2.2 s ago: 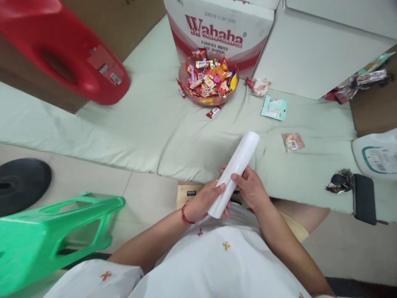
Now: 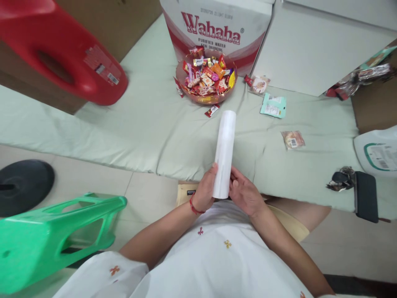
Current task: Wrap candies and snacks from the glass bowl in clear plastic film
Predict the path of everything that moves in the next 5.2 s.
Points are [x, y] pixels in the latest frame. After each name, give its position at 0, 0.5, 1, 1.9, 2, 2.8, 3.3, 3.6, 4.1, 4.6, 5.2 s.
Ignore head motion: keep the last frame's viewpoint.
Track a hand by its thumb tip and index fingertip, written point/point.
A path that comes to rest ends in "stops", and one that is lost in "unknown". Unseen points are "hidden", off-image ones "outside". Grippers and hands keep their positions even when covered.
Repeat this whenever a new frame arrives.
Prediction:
roll of clear plastic film: [225, 154] [223, 154] [224, 155] [228, 157] [230, 160] [239, 166] [239, 168] [239, 170] [242, 173] [240, 168] [232, 168]
left hand: [217, 161]/[229, 179] [216, 165]/[229, 180] [218, 165]/[228, 179] [220, 169]/[233, 183] [224, 171]/[231, 183] [230, 178]/[236, 191] [232, 179]/[237, 193] [231, 181]/[235, 195] [234, 183]/[236, 197] [232, 180]/[236, 192] [214, 166]/[225, 160]
right hand: [231, 183]/[223, 165] [239, 175]/[239, 184] [233, 175]/[237, 187] [241, 172]/[240, 181] [238, 173]/[240, 182] [252, 157]/[246, 165] [260, 147]/[254, 155] [269, 138]/[265, 147] [263, 140]/[262, 147] [252, 154]/[246, 164] [234, 147]/[233, 158]

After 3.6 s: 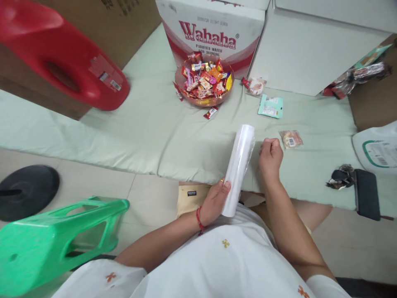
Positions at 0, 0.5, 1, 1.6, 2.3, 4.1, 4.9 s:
roll of clear plastic film: [238, 170] [241, 173] [239, 167] [232, 168] [216, 172] [198, 154] [207, 159]
sheet of clear plastic film: hidden hidden hidden hidden [244, 167] [249, 160] [251, 162]
left hand: [229, 180]/[235, 194] [233, 182]/[236, 196] [231, 179]/[236, 191] [212, 165]/[224, 160] [211, 152]/[225, 159] [211, 151]/[196, 149] [222, 129]/[222, 113]
right hand: [267, 138]/[263, 146] [261, 140]/[260, 147] [250, 153]/[245, 164] [231, 147]/[231, 157] [252, 138]/[250, 150] [286, 147]/[284, 156] [298, 147]/[297, 151]

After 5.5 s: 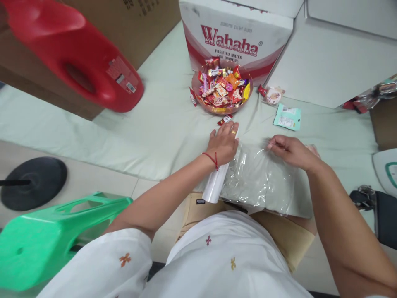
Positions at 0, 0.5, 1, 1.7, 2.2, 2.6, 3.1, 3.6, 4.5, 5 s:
roll of clear plastic film: [220, 167] [221, 166] [217, 166] [208, 152] stops
sheet of clear plastic film: [259, 176] [264, 179] [269, 187] [277, 199] [276, 189] [274, 188] [274, 187] [272, 189] [266, 171] [267, 157]
teal snack packet: [288, 118] [288, 118] [288, 118] [288, 118] [288, 118] [280, 115] [275, 123] [267, 95] [269, 99] [269, 99]
small orange snack packet: [312, 151] [312, 151] [312, 151] [312, 151] [306, 151] [284, 116] [279, 124] [279, 117] [279, 103] [279, 103]
left hand: [237, 139]/[237, 124] [236, 139]/[236, 124] [231, 138]/[235, 125] [272, 174]/[264, 150] [251, 164]/[253, 166] [245, 169]/[246, 172] [245, 170]/[247, 173] [244, 168]/[246, 170] [241, 147]/[240, 145] [236, 130]/[233, 138]
right hand: [269, 147]/[271, 151] [283, 155]/[286, 164] unknown

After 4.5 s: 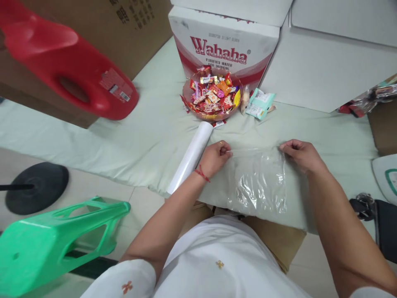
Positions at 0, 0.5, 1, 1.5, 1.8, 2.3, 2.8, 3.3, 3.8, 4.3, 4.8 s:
sheet of clear plastic film: [259, 178] [259, 163] [259, 160] [258, 159] [258, 161] [265, 165] [266, 164] [264, 164] [263, 167] [261, 171] [259, 174]
left hand: [231, 154]/[230, 152] [227, 136]/[224, 144] [229, 138]/[230, 139] [223, 135]/[222, 142] [231, 170]/[231, 172] [230, 197]/[236, 182] [245, 168]/[242, 171] [245, 167]/[242, 167] [229, 169]/[228, 171] [247, 183]/[241, 161] unknown
right hand: [279, 147]/[283, 149] [292, 133]/[295, 131] [251, 183]/[251, 168] [253, 182]/[251, 168] [263, 186]/[260, 170] [278, 199]/[281, 180] [272, 189]/[272, 176] [269, 190]/[269, 176] [265, 199]/[267, 182] [274, 201]/[280, 182] [287, 157]/[289, 158]

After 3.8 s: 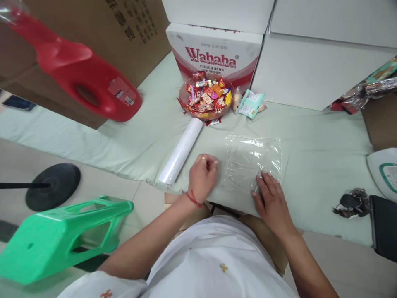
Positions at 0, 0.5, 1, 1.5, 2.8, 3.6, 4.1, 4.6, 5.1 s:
sheet of clear plastic film: [253, 162] [251, 166] [250, 170] [251, 168] [226, 167] stops
left hand: [217, 163]/[217, 165] [237, 177]/[232, 157] unknown
right hand: [255, 193]/[256, 176] [263, 195]/[269, 176] [277, 153]/[280, 154] [280, 136]/[280, 138] [267, 216]/[265, 196] [272, 210]/[269, 191] [280, 203]/[272, 190] [227, 148]/[226, 138] [222, 147]/[219, 139]

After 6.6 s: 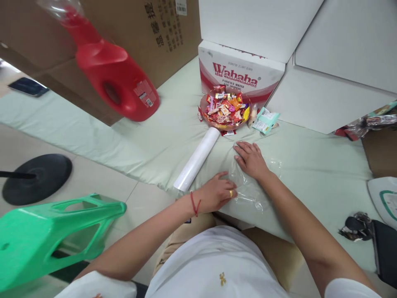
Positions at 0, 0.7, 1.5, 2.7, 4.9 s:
left hand: [231, 197]/[235, 201] [221, 208]/[228, 210] [221, 199]/[231, 198] [241, 174]/[240, 163] [242, 184]/[240, 166]
right hand: [236, 157]/[233, 147] [260, 154]/[256, 153] [272, 223]/[268, 220] [220, 224]/[217, 203] [255, 121]/[258, 125]

